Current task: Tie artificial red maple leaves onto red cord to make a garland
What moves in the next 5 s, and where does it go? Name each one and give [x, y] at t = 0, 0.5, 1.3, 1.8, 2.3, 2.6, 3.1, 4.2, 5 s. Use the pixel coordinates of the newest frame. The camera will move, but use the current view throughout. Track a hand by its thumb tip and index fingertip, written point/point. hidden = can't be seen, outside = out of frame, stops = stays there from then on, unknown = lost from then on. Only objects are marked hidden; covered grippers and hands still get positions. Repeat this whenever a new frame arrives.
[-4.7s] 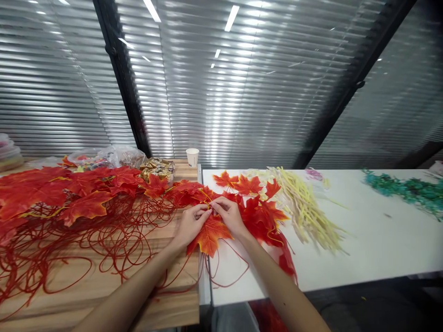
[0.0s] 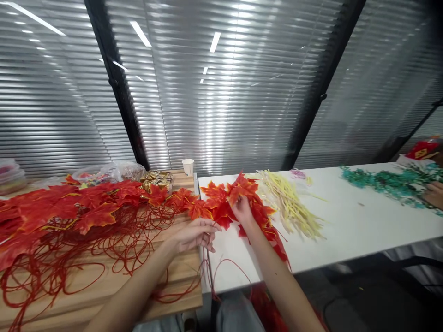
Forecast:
red maple leaf sprig: [234, 195] [231, 192] [221, 194] [222, 198] stops
long red cord: [128, 245] [83, 276] [64, 272] [71, 275] [79, 265] [79, 264] [73, 263] [74, 253] [76, 268]
left hand: [217, 231]/[221, 233] [184, 243]/[186, 249] [129, 263]/[126, 265] [129, 274]/[132, 270] [126, 269]/[129, 266] [127, 267]/[129, 267] [127, 266]/[127, 266] [105, 260]/[108, 255] [172, 251]/[175, 232]
right hand: [235, 192]/[236, 199] [228, 193]/[227, 198] [226, 199]/[227, 201] [220, 203]/[220, 207] [203, 219]/[193, 207] [192, 243]/[179, 246] [191, 232]/[183, 232] [195, 220]/[190, 220] [196, 224]/[191, 224]

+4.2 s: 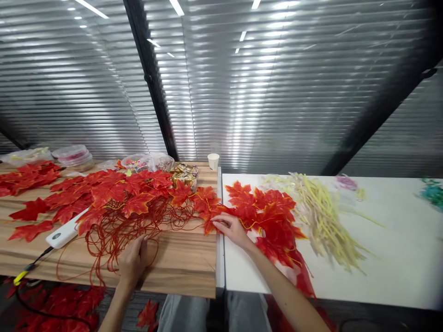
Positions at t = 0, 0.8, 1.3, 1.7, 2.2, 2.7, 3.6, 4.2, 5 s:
red maple leaf sprig: [208, 207] [208, 207] [208, 207] [205, 211] [204, 208] [206, 194] [233, 241] [222, 245] [223, 244]
long red cord: [125, 236] [126, 248] [125, 247] [114, 249] [119, 248] [114, 248] [112, 252] [118, 249] [119, 246]
left hand: [144, 242]/[146, 237] [194, 249]/[197, 233] [205, 243]/[207, 245] [212, 252]/[213, 248] [211, 249]/[213, 246] [210, 249]/[212, 247] [210, 250]/[215, 245] [211, 254]/[212, 253] [214, 256]/[218, 255]
right hand: [215, 224]/[211, 221] [216, 227]/[211, 225] [218, 226]/[214, 224] [218, 220]/[216, 215] [199, 192]/[203, 187] [210, 190]/[208, 190] [250, 251]/[248, 243] [222, 250]/[219, 249] [223, 251]/[220, 256]

